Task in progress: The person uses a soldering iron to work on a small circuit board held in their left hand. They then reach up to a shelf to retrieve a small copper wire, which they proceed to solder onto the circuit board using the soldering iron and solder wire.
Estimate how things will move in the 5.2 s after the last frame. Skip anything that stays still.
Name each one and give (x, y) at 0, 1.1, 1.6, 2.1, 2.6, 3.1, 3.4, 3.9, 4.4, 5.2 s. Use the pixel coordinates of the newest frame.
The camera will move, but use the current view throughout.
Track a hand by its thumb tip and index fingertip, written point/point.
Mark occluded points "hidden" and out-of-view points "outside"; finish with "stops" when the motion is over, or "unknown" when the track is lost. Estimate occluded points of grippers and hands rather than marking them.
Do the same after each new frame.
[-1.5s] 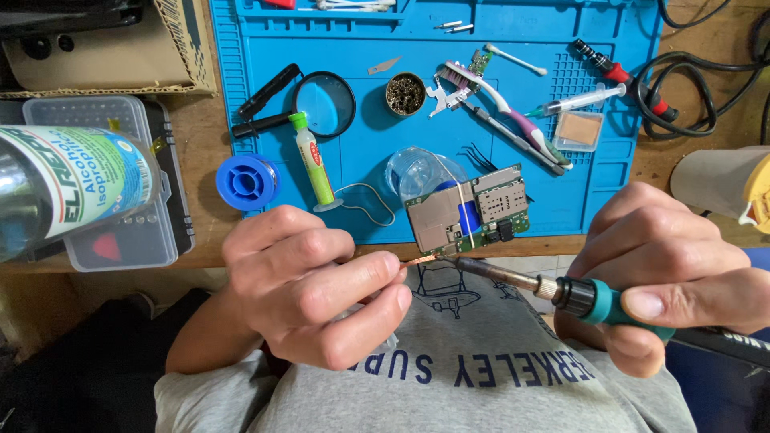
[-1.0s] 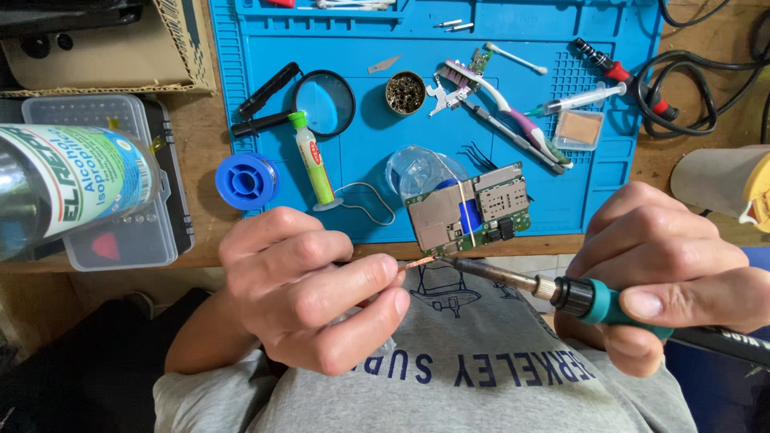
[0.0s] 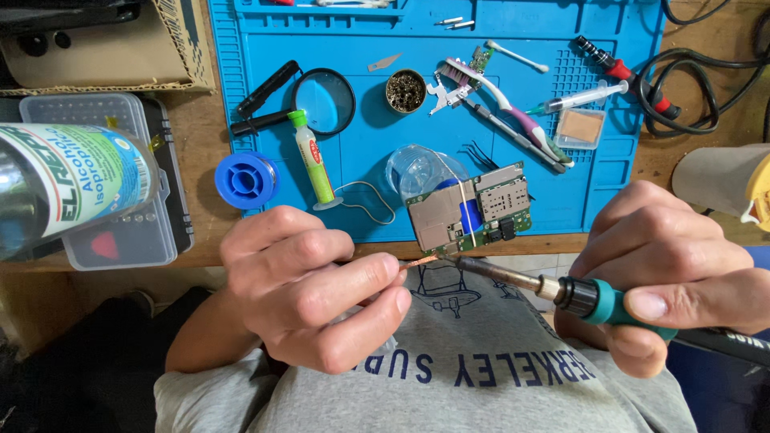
soldering iron with teal grip: (610, 304) (720, 288) (722, 277) (712, 266) (729, 245) outside (620, 83) (584, 91) (740, 221) (726, 283)
spool of copper desoldering wick: (375, 345) (293, 334) (281, 310) (291, 255) (295, 230) (324, 254) (318, 244) (316, 237) (315, 231) (315, 231)
small round tin of brass wool: (405, 91) (405, 91) (405, 91) (405, 91) (405, 91) (405, 91) (405, 91) (405, 91) (405, 91) (531, 268)
left hand: (391, 269)/(396, 297) (333, 254)/(301, 286) (331, 253)/(304, 251) (336, 221)/(321, 194) (326, 206)/(318, 190) (359, 257)/(329, 231) (339, 234)/(332, 209) (359, 153)/(344, 112) (413, 126)/(403, 61) (533, 293)/(553, 247)
right hand: (643, 346)/(646, 306) (750, 353)/(693, 292) outside/(703, 287) (757, 302)/(711, 270) outside/(759, 238) outside (638, 99)/(634, 69) (603, 112)/(606, 80) (769, 256)/(768, 220) (769, 311)/(749, 273)

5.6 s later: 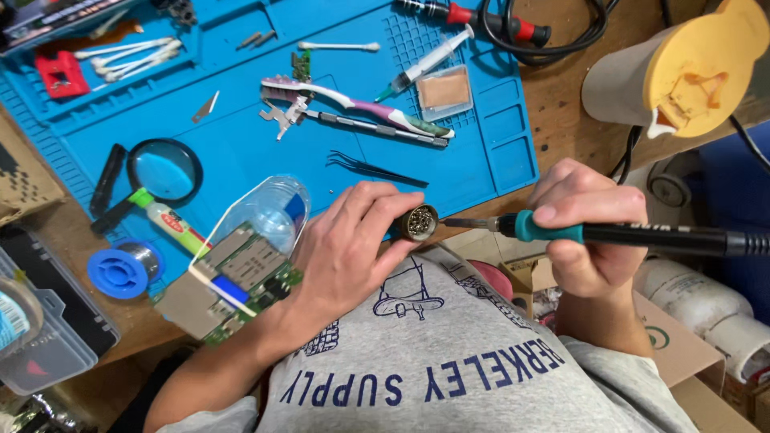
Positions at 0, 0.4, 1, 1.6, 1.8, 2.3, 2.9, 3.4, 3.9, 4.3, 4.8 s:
soldering iron with teal grip: (532, 226) (511, 234) (507, 237) (497, 237) (489, 231) (485, 226) (486, 219) (497, 225) (496, 224) (501, 228) (480, 228)
left hand: (416, 243)/(416, 195) (409, 233)/(424, 186) (409, 234)/(426, 185) (415, 236)/(422, 187) (413, 234)/(422, 187) stops
right hand: (559, 246)/(539, 219) (527, 254)/(510, 239) (521, 257)/(509, 241) (495, 257)/(500, 238) (482, 249)/(487, 226) (472, 246)/(486, 225) (470, 242)/(494, 209) (491, 242)/(503, 221) (489, 246)/(497, 224) (498, 248)/(505, 227) (463, 253)/(483, 222)

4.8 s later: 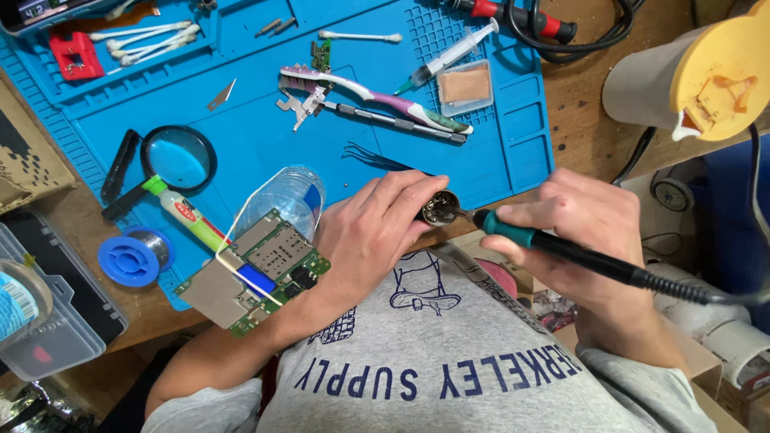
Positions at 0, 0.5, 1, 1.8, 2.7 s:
soldering iron with teal grip: (500, 225) (513, 230) (479, 232) (478, 217) (478, 237)
left hand: (424, 226)/(442, 177) (435, 208)/(436, 180) (442, 224)/(436, 180) (434, 214)/(437, 183) (422, 228)/(441, 180)
right hand: (482, 249)/(504, 219) (506, 248)/(517, 224) (463, 257)/(488, 225) (454, 238)/(467, 204) (446, 248)/(451, 225)

